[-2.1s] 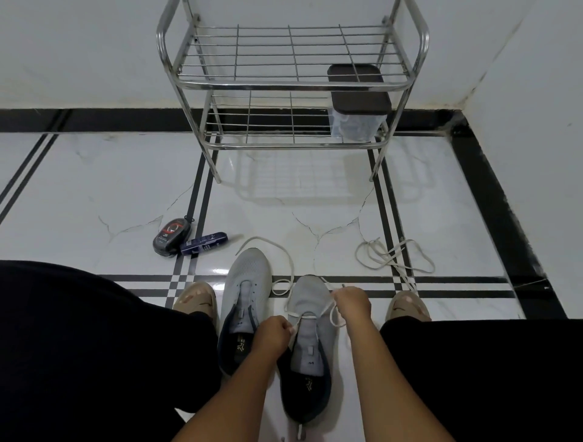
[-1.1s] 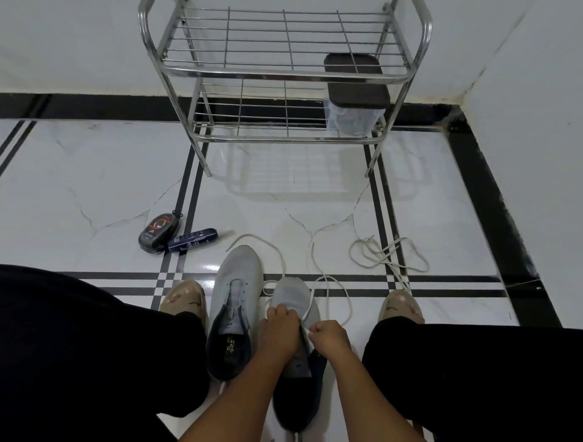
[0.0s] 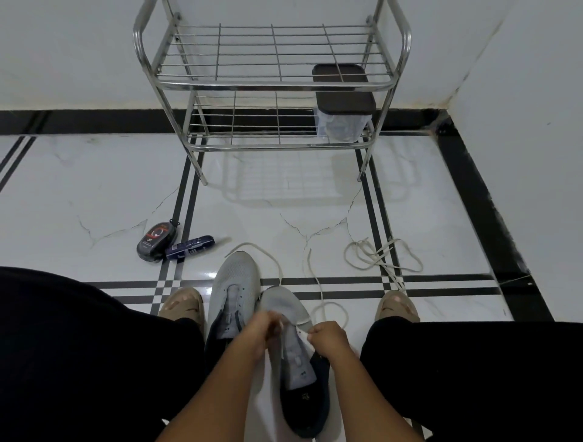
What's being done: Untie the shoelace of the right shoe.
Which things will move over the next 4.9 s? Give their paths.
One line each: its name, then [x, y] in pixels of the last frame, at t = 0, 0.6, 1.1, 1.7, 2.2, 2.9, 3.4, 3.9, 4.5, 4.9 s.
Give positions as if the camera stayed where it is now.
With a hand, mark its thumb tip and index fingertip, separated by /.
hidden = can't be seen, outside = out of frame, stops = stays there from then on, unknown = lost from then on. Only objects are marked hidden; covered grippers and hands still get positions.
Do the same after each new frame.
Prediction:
grey sneaker: [296, 363] [296, 365] [303, 357] [299, 364] [296, 360] [295, 357] [297, 358] [310, 356] [306, 358] [303, 357]
off-white shoelace: [301, 319] [303, 318] [278, 303] [305, 321] [291, 321] [281, 328] [272, 320] [263, 319] [288, 315] [285, 318]
left hand: [284, 319]/[287, 323] [280, 321]/[279, 321] [257, 287]/[264, 290] [289, 322]/[289, 327] [286, 309]/[279, 303] [276, 310]/[276, 315] [242, 290]/[243, 293] [222, 282]/[227, 285] [298, 334]/[287, 338] [284, 334]/[287, 341]
right hand: [312, 337]/[307, 338] [308, 339]/[302, 338] [325, 334]/[325, 333] [316, 336]/[317, 339] [314, 334]/[314, 336] [314, 329]/[314, 333] [316, 333]/[314, 332] [332, 341]/[334, 340] [307, 330]/[296, 328] [306, 327]/[300, 333]

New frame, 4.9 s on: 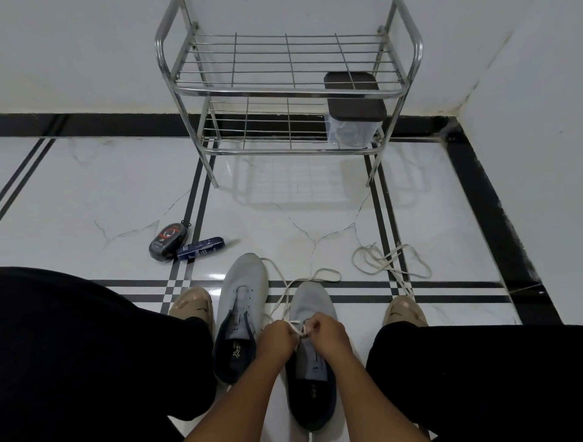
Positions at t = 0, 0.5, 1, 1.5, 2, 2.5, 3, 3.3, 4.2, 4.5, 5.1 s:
grey sneaker: [311, 360] [308, 359] [307, 361] [305, 363] [310, 363] [307, 365] [312, 364] [306, 354] [307, 348] stops
off-white shoelace: [293, 321] [300, 309] [336, 306] [320, 307] [341, 306] [319, 314] [336, 315] [341, 321] [310, 315] [313, 265] [355, 268]
left hand: [292, 337]/[294, 344] [285, 334]/[286, 337] [281, 336]/[283, 341] [283, 337]/[283, 341] [285, 336]/[286, 333] [283, 339]/[285, 336] [290, 335]/[289, 334] [286, 327]/[285, 327] [237, 206]/[244, 206] [285, 234]/[290, 234] [313, 313]/[318, 319]
right hand: [314, 330]/[308, 336] [318, 314]/[314, 316] [385, 276]/[387, 266] [310, 323]/[313, 323] [382, 274]/[373, 270] [318, 315]/[322, 316] [348, 313]/[345, 307] [328, 319]/[329, 322] [292, 300]/[290, 303] [315, 264]/[313, 255] [369, 253]/[369, 252]

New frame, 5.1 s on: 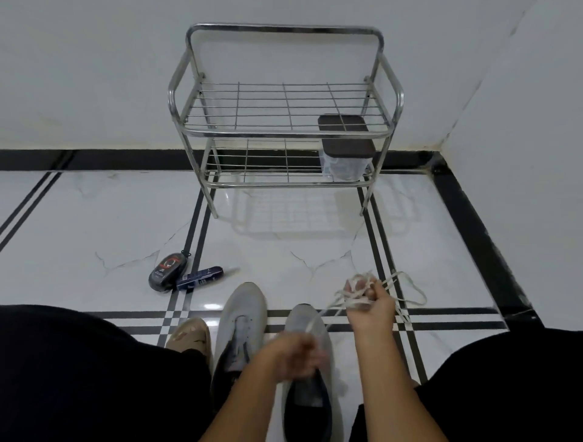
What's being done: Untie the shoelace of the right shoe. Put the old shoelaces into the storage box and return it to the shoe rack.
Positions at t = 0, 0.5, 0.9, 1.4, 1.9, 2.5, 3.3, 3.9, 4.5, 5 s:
grey sneaker: [307, 381] [307, 381] [307, 381] [300, 384] [289, 298] [286, 294] stops
grey sneaker: [239, 342] [239, 342] [239, 342] [244, 340] [245, 299] [239, 301] stops
off-white shoelace: [353, 296] [389, 293] [402, 294] stops
clear plastic storage box: [345, 163] [345, 163] [345, 163] [345, 163] [345, 163] [345, 163] [317, 176] [338, 302] [311, 290] [328, 297]
dark brown box lid: [346, 136] [346, 136] [346, 136] [346, 136] [346, 136] [346, 136] [327, 155] [364, 272] [355, 282] [438, 319]
bunch of cream shoelaces: hidden hidden hidden hidden hidden hidden hidden [342, 306] [316, 287] [336, 297]
left hand: [313, 342]/[319, 348] [285, 333]/[290, 337] [245, 356]/[221, 363] [233, 354]/[236, 359] [221, 310]/[227, 308] [291, 322]/[285, 303] [279, 274]/[287, 286] [328, 292]/[344, 296] [296, 287]/[311, 283] [315, 291]/[329, 295]
right hand: [367, 281]/[367, 280] [376, 282]/[393, 274] [324, 330]/[341, 336] [315, 396]/[323, 389] [308, 301]/[309, 307] [343, 190]/[340, 180] [331, 182]/[335, 175] [397, 272]/[389, 278] [364, 308]/[367, 301] [408, 294]/[397, 308]

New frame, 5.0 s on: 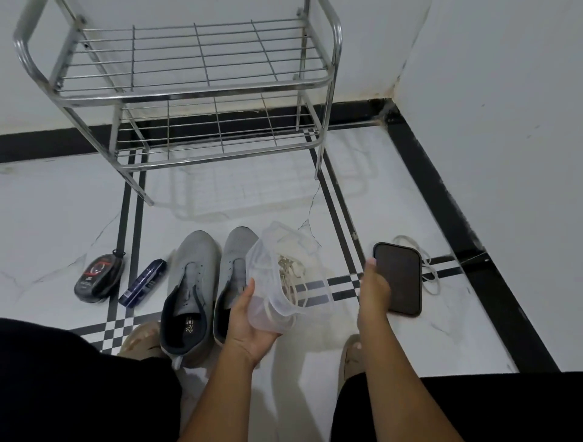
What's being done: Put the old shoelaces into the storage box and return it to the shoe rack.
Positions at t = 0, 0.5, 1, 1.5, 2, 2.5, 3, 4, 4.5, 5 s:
off-white shoelace: [424, 264] [424, 264] [424, 264] [424, 264] [424, 264] [424, 264] [424, 264] [407, 256] [335, 263] [323, 266]
off-white shoelace: [419, 257] [419, 257] [419, 257] [419, 257] [419, 257] [419, 257] [419, 257] [401, 263] [325, 270] [313, 272]
clear plastic storage box: [284, 278] [288, 279] [287, 268] [232, 255] [285, 248] [318, 261] [317, 268] [333, 270] [330, 281] [302, 272]
dark brown box lid: [398, 279] [395, 279] [395, 279] [395, 279] [395, 279] [396, 273] [392, 258] [352, 266] [352, 266] [341, 270]
bunch of cream shoelaces: [290, 278] [283, 282] [272, 291] [302, 285] [321, 307] stops
left hand: [263, 279]/[283, 278] [280, 278]/[259, 267] [264, 263]/[245, 256] [209, 249]/[185, 249] [265, 233]/[246, 230] [306, 243]/[286, 247] [308, 250]/[301, 252] [335, 248]/[313, 243] [331, 260]/[312, 250] [297, 260]/[295, 254]
right hand: [366, 261]/[356, 276] [297, 258]/[295, 241] [272, 304]/[266, 300] [307, 286]/[303, 282] [348, 244]/[364, 238] [391, 271]/[403, 274] [393, 283]/[401, 279] [403, 255]/[401, 255] [326, 271]/[324, 260] [354, 287]/[375, 278]

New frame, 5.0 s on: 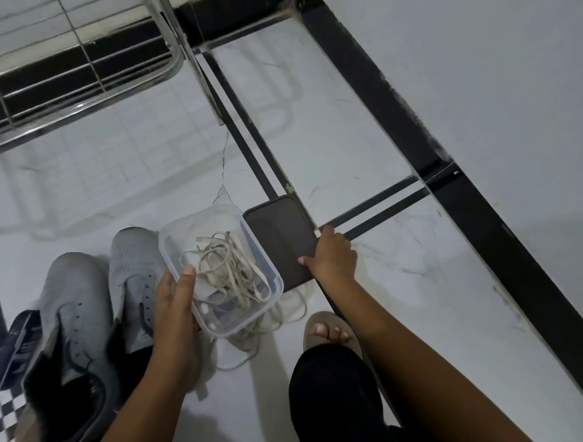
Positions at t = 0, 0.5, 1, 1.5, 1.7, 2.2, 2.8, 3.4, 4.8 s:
off-white shoelace: [228, 267] [230, 269] [283, 239] hidden hidden hidden hidden hidden [112, 156]
off-white shoelace: [228, 270] [230, 271] [284, 243] hidden hidden hidden hidden hidden hidden
clear plastic storage box: [221, 269] [225, 271] [280, 239] [305, 253] [306, 252] [302, 252] [306, 257] [301, 261] [92, 140]
dark brown box lid: [282, 239] [295, 245] [314, 228] [314, 246] [315, 245] [311, 245] [313, 252] [307, 254] [19, 61]
left hand: [192, 267]/[195, 253] [196, 263]/[197, 253] [269, 222]/[254, 227] [286, 251]/[287, 247] [298, 271]/[290, 247] [295, 276]/[291, 256] [278, 195]/[292, 208] [290, 263]/[283, 259] outside
right hand: [301, 257]/[325, 236] [341, 241]/[342, 230] [362, 244]/[347, 239] [362, 263]/[366, 241] [357, 270]/[365, 247] [358, 259]/[360, 243] [318, 170]/[316, 194] [346, 225]/[337, 243] [125, 85]/[122, 93]

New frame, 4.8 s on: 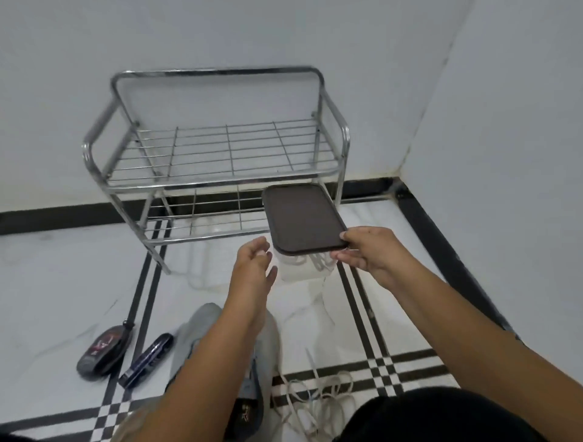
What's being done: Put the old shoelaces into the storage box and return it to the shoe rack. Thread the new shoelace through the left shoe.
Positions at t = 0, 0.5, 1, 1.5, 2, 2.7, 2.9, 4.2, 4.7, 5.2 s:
grey sneaker: [193, 342] [193, 342] [193, 342] [193, 342] [193, 342] [210, 400] [214, 421] outside outside outside
off-white shoelace: [310, 261] [294, 206] [299, 203] hidden hidden hidden hidden hidden hidden hidden
clear plastic storage box: [303, 251] [293, 202] [298, 199] stops
dark brown box lid: [303, 218] [291, 170] [295, 170] stops
bunch of cream shoelaces: [317, 401] [317, 401] [317, 401] [322, 395] [402, 372] [350, 379] stops
cream shoelace: hidden hidden hidden hidden hidden [364, 302] [307, 352] [282, 439] stops
left hand: [261, 255]/[271, 239] [265, 205]/[270, 186] [268, 200]/[264, 190] [236, 393]/[214, 375] [236, 420]/[222, 385] [206, 422]/[204, 406] [209, 436]/[214, 420] outside outside outside
right hand: [343, 238]/[338, 240] [319, 184]/[320, 184] [322, 182]/[326, 186] [328, 433]/[318, 409] [342, 396]/[346, 380] [321, 269]/[322, 272] [268, 307]/[261, 308] [214, 423]/[221, 430] [217, 430]/[219, 439] [210, 435]/[209, 436]

